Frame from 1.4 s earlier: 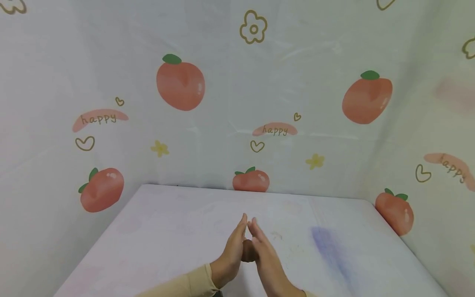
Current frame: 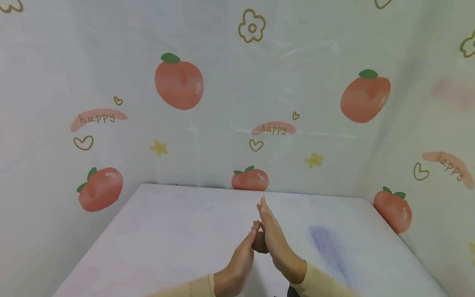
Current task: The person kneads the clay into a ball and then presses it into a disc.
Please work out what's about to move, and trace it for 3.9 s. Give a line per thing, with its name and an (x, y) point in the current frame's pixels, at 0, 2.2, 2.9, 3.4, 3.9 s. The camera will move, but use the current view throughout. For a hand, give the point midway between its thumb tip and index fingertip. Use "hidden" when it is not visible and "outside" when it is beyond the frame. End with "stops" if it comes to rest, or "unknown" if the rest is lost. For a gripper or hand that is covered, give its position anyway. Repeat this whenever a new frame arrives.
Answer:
brown clay ball: (260, 242) (261, 249) (250, 248) (256, 248) (258, 243)
left hand: (253, 224) (248, 225) (243, 217) (245, 219) (247, 219)

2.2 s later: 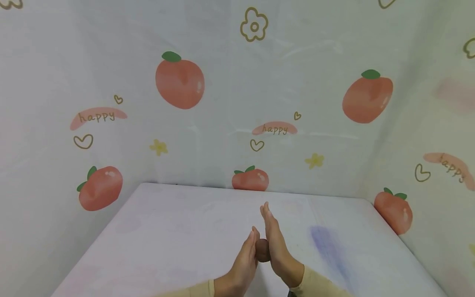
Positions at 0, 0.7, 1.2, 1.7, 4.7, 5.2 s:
brown clay ball: (263, 250) (251, 249) (257, 249) (259, 244) (253, 248) (255, 248)
left hand: (249, 226) (244, 218) (246, 220) (248, 220) (244, 216) (245, 214)

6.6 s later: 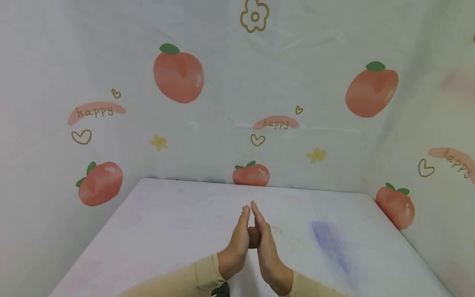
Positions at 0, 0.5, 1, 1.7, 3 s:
brown clay ball: (254, 238) (256, 241) (259, 237) (255, 243) (261, 246)
left hand: (244, 207) (249, 213) (249, 211) (242, 208) (252, 216)
right hand: (254, 208) (256, 205) (263, 197) (255, 211) (260, 205)

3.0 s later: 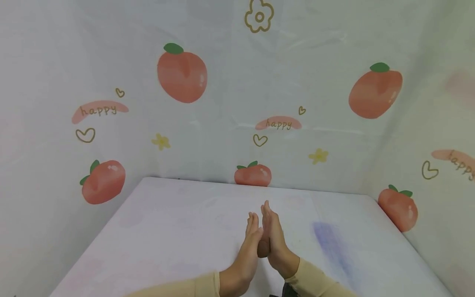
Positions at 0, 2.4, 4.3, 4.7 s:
brown clay ball: (263, 246) (252, 239) (255, 240) (262, 241)
left hand: (255, 217) (242, 206) (245, 211) (251, 213)

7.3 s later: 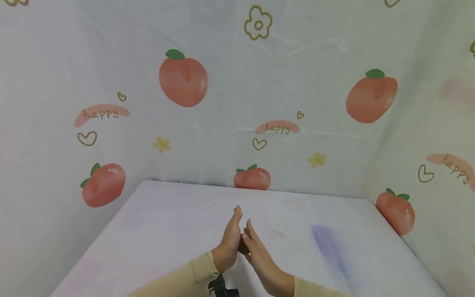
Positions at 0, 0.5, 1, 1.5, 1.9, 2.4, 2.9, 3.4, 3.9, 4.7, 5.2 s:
brown clay ball: (243, 244) (251, 239) (259, 242) (256, 245) (255, 244) (240, 245) hidden hidden hidden hidden hidden
right hand: (245, 222) (250, 212) (258, 203) (256, 211) (256, 212) (259, 231) (264, 250) (261, 252) (258, 251) stops

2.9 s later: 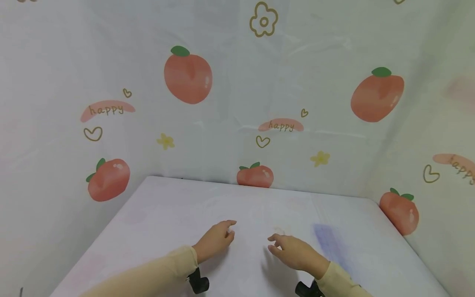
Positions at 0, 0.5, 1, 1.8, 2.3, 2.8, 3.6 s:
left hand: (233, 230) (229, 237) (237, 233) (242, 235) (245, 236) unknown

